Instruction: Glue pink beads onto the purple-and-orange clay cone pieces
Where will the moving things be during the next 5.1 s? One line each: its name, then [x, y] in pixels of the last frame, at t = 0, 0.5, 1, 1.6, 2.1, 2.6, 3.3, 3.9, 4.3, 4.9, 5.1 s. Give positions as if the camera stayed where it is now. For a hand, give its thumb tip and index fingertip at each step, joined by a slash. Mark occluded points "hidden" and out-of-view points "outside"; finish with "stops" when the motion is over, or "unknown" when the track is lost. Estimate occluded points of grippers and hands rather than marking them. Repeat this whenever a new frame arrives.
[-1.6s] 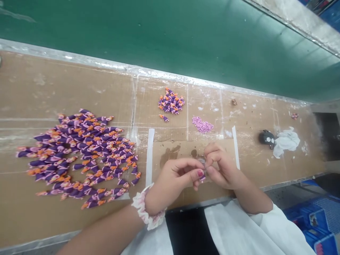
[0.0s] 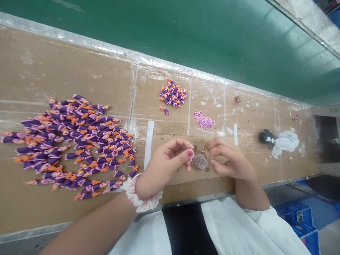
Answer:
purple-and-orange clay cone piece: [191, 155] [191, 154] [192, 154] [198, 160] [199, 163] [199, 163] [188, 148] hidden hidden hidden hidden
thin glue applicator stick: hidden hidden hidden hidden hidden hidden [210, 156] [222, 139] [220, 140] [217, 144] [217, 145]
left hand: [198, 151]/[192, 152] [195, 150]/[190, 150] [196, 150]/[192, 149] [200, 154]/[196, 153] [202, 157]/[193, 160] [204, 158]/[192, 160] [193, 143]/[182, 146] [166, 106]/[161, 108] [151, 125]/[145, 126] [129, 153]/[132, 153] [129, 153]/[126, 157]
right hand: [211, 159]/[211, 164] [207, 158]/[207, 162] [208, 158]/[207, 164] [205, 163]/[205, 169] [204, 164]/[203, 169] [204, 162]/[203, 170] [212, 156]/[211, 159] [231, 136]/[234, 148] [228, 137]/[230, 148] [222, 145]/[229, 154] [222, 144]/[228, 155]

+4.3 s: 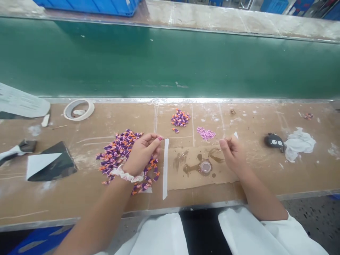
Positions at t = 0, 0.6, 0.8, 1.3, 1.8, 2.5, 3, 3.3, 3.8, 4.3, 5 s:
purple-and-orange clay cone piece: hidden hidden hidden [153, 156] [202, 168] [192, 155] [190, 155] [189, 153] [201, 160] [198, 160] [197, 159]
left hand: [166, 139]/[163, 141] [155, 163]/[157, 163] [155, 162]/[153, 166] [153, 157]/[154, 161] [205, 166]/[201, 172] [193, 152]/[193, 157] [193, 152]/[192, 159] [193, 151]/[193, 159] [206, 159]/[204, 170] [203, 159]/[202, 167] [201, 158]/[200, 167]
right hand: [222, 141]/[227, 150] [217, 148]/[225, 155] [217, 147]/[224, 156] [218, 148]/[222, 153] [205, 171]/[197, 163] [218, 136]/[215, 138] [217, 135]/[216, 139] [219, 135]/[219, 139] [207, 162]/[207, 166] [207, 162]/[201, 162] [211, 157]/[203, 151]

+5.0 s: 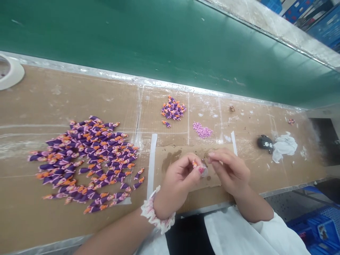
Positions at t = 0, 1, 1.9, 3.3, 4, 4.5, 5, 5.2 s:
purple-and-orange clay cone piece: [197, 165] [200, 172] [189, 153] [202, 171] [163, 115] stops
purple-and-orange clay cone piece: hidden hidden hidden hidden hidden hidden [166, 160] [184, 145]
left hand: [203, 166]/[199, 175] [206, 172]/[206, 180] [192, 149]/[189, 154] [210, 169]/[200, 175] [162, 114]/[162, 108] [138, 174]/[136, 180] [165, 162]/[164, 163] [187, 147]/[184, 150]
right hand: [213, 163]/[208, 158] [207, 175]/[210, 178] [208, 169]/[208, 175] [208, 172]/[205, 181] [215, 159]/[218, 164] [215, 159]/[215, 165] [215, 139]/[212, 138] [212, 139]/[208, 139]

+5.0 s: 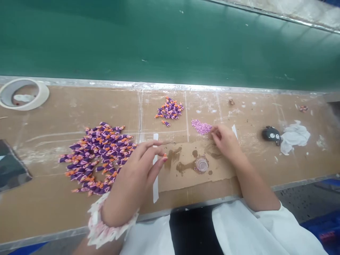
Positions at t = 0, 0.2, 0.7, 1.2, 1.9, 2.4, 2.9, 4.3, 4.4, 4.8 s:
purple-and-orange clay cone piece: [164, 157] [180, 142] [174, 141] [174, 140] [181, 139] [199, 153] [199, 154] [184, 143] [181, 141] [185, 145]
left hand: [163, 158]/[164, 159] [182, 144]/[180, 146] [183, 141]/[175, 143] [181, 141]/[175, 137] [184, 141]/[183, 144] [200, 158]/[203, 163] [201, 157]/[201, 167] [187, 144]/[188, 136] [189, 144]/[183, 127] [191, 145]/[189, 143]
right hand: [215, 134]/[211, 134] [212, 134]/[209, 135] [214, 135]/[211, 135] [215, 133]/[212, 133] [212, 134]/[208, 134] [206, 159]/[210, 167] [204, 161]/[212, 168] [210, 166]/[211, 173] [208, 168]/[209, 175] [210, 164]/[212, 173]

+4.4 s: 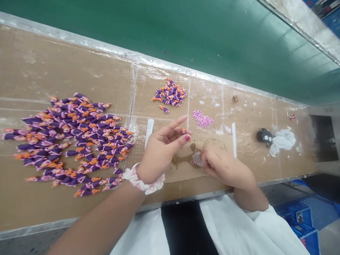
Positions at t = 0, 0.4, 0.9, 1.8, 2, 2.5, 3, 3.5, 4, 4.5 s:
purple-and-orange clay cone piece: [184, 132] [189, 137] [204, 155] [208, 162] [209, 165] [196, 147] [172, 120] hidden hidden hidden
purple-and-orange clay cone piece: hidden hidden hidden hidden hidden hidden hidden hidden [127, 125] [198, 149]
thin glue applicator stick: hidden hidden hidden hidden hidden [221, 145] [221, 145] [215, 143] [216, 141] hidden
left hand: [193, 136]/[187, 117] [197, 138]/[192, 135] [210, 153]/[205, 156] [212, 159]/[203, 160] [214, 167]/[205, 167] [200, 151]/[197, 150] [176, 115]/[174, 107] [127, 137]/[125, 137] [125, 120]/[127, 125] [201, 143]/[198, 146]
right hand: [206, 163]/[207, 171] [210, 160]/[213, 169] [210, 158]/[222, 168] [211, 167]/[221, 178] [209, 169]/[219, 180] [224, 149]/[233, 151] [224, 148]/[230, 151] [219, 145]/[223, 147] [220, 143]/[223, 146] [199, 159]/[197, 149]

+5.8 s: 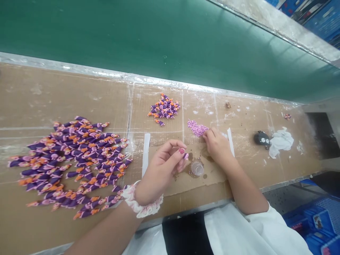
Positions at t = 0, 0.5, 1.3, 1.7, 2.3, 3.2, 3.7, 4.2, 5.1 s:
purple-and-orange clay cone piece: [185, 156] [200, 172] [192, 168] [194, 172] [196, 173] [194, 174] [193, 173] [192, 173] [177, 148]
left hand: [187, 148]/[185, 150] [205, 167]/[202, 172] [197, 170]/[196, 175] [193, 168]/[196, 177] [192, 166]/[192, 175] [194, 170]/[195, 181] [193, 172]/[194, 181] [192, 171]/[193, 181] [183, 142]/[179, 145]
right hand: [206, 135]/[204, 140] [203, 167]/[201, 169] [201, 173]/[211, 178] [201, 173]/[212, 177] [200, 170]/[206, 175] [202, 173]/[208, 176] [202, 175]/[208, 179] [201, 174]/[204, 175] [201, 169]/[205, 178]

